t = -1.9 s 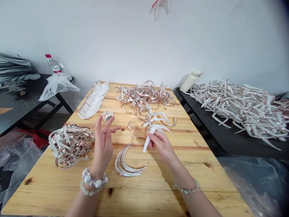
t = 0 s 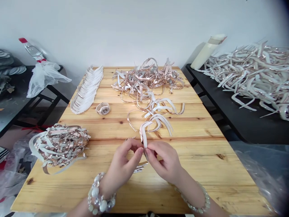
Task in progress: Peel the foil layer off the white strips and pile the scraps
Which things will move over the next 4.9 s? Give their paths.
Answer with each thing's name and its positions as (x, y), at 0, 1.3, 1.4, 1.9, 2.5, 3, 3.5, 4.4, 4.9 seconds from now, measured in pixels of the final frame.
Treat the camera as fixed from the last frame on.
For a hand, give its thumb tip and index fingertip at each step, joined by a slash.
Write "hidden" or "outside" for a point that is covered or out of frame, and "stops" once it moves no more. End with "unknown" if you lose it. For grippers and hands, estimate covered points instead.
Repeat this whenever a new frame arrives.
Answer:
white strip with rose-gold foil: (144, 131) (150, 136) (150, 137) (151, 136) (152, 138) (150, 139) (151, 141) (151, 139) (150, 140)
left hand: (142, 148)/(143, 152) (140, 149)/(145, 143) (140, 148)/(145, 144) (141, 149)/(146, 144) (142, 148)/(146, 143) (138, 145)/(143, 140) (141, 151)/(146, 143) (141, 150)/(145, 146) (140, 149)/(145, 146)
right hand: (147, 150)/(146, 158) (143, 143)/(145, 155) (143, 144)/(145, 155) (145, 143)/(147, 155) (144, 144)/(145, 156) (142, 149)/(146, 161) (146, 144)/(149, 161) (143, 144)/(147, 157) (143, 143)/(147, 157)

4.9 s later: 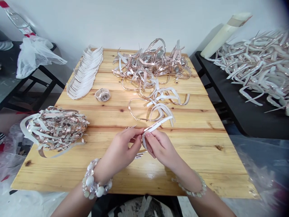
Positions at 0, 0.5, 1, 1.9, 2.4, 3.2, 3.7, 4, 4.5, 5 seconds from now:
white strip with rose-gold foil: (153, 128) (155, 129) (155, 130) (155, 130) (155, 130) (156, 130) (142, 130) (140, 129) (124, 144) (125, 146)
left hand: (141, 137)/(147, 134) (143, 137)/(146, 136) (143, 140)/(146, 135) (144, 142)/(146, 134) (146, 134)/(146, 134) (146, 134)/(147, 132) (116, 118)/(120, 115) (121, 119)/(123, 115) (109, 115)/(111, 111) (109, 116)/(113, 118)
right hand: (145, 131)/(148, 145) (144, 135)/(148, 147) (146, 132)/(145, 147) (148, 131)/(149, 147) (148, 131)/(149, 146) (151, 130)/(152, 145) (141, 142)/(148, 150) (138, 139)/(144, 148) (132, 140)/(130, 141) (151, 121)/(149, 122)

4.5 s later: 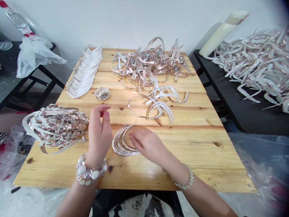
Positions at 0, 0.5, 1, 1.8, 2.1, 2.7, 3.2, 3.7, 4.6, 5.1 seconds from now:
white strip with rose-gold foil: (124, 140) (139, 150) stops
white strip with rose-gold foil: (163, 105) (164, 106) (166, 104) (162, 95) (147, 98) (153, 109) (170, 109) (177, 139) (163, 146) (161, 143)
white strip with rose-gold foil: (159, 108) (159, 108) (163, 105) (153, 99) stops
left hand: (110, 112)/(111, 109) (109, 113)/(113, 115) (112, 115)/(113, 122) (114, 114)/(121, 108) (131, 122)/(132, 110) (138, 128)/(144, 123) (143, 130)/(146, 135) (141, 130)/(146, 126) (140, 129)/(142, 129) (138, 129)/(142, 129)
right hand: (132, 137)/(130, 138) (151, 119)/(149, 119) (158, 112)/(165, 107) (173, 105)/(168, 114) (157, 117)/(153, 115) (146, 128)/(143, 138) (147, 121)/(150, 128) (146, 125)/(146, 137) (143, 127)/(147, 138) (142, 128)/(147, 137)

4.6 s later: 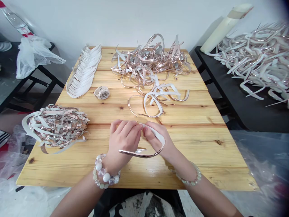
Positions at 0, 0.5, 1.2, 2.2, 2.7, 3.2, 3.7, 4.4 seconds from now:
white strip with rose-gold foil: (163, 145) (160, 143) (163, 150) (172, 157) (170, 155) (183, 161) (191, 148) (171, 113)
left hand: (139, 128)/(142, 128) (138, 128)/(142, 129) (140, 129)/(142, 130) (128, 125)/(130, 128) (142, 130)/(142, 129) (134, 126)/(134, 129) (142, 131)/(141, 130) (144, 135)/(144, 137)
right hand: (143, 127)/(147, 137) (142, 127)/(147, 137) (143, 131)/(149, 138) (145, 130)/(144, 140) (146, 130)/(151, 139) (147, 131)/(147, 144) (151, 129)/(156, 143) (147, 123)/(149, 140)

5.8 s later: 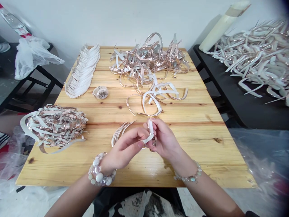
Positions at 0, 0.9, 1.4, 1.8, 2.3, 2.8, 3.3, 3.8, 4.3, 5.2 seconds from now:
white strip with rose-gold foil: (151, 128) (155, 125) (168, 122) (186, 124) (167, 124) (151, 119) (152, 125) (158, 125) (164, 133) (166, 115)
left hand: (144, 141)/(148, 146) (144, 143)/(141, 149) (145, 159)/(139, 166) (134, 154)/(126, 160) (161, 147)/(157, 157) (153, 136)/(156, 149) (157, 153)/(154, 167) (158, 167)/(153, 180) (167, 185)/(164, 188) (145, 147)/(148, 156)
right hand: (150, 116)/(155, 130) (153, 112)/(151, 125) (169, 101)/(166, 112) (199, 96)/(193, 108) (178, 109)/(164, 119) (147, 120)/(143, 125) (150, 116)/(147, 122) (153, 112)/(153, 117) (156, 108)/(158, 115) (167, 108)/(166, 104)

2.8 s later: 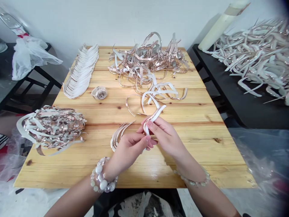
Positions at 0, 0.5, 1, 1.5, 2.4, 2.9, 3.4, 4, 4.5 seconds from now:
white strip with rose-gold foil: (150, 119) (151, 126) (157, 125) (163, 134) (165, 116) (160, 118) (165, 108) (141, 136) (144, 128)
left hand: (152, 137)/(155, 150) (156, 154)/(153, 169) (158, 168)/(152, 182) (166, 186)/(163, 190) (144, 148)/(147, 157) (141, 129)/(139, 132) (144, 138)/(140, 137) (142, 138)/(138, 145) (141, 138)/(147, 145)
right hand: (146, 121)/(142, 126) (149, 117)/(146, 123) (152, 113)/(152, 118) (155, 109)/(157, 115) (166, 108)/(165, 105) (167, 112)/(160, 111) (148, 121)/(144, 130) (138, 132)/(135, 138) (144, 126)/(142, 137)

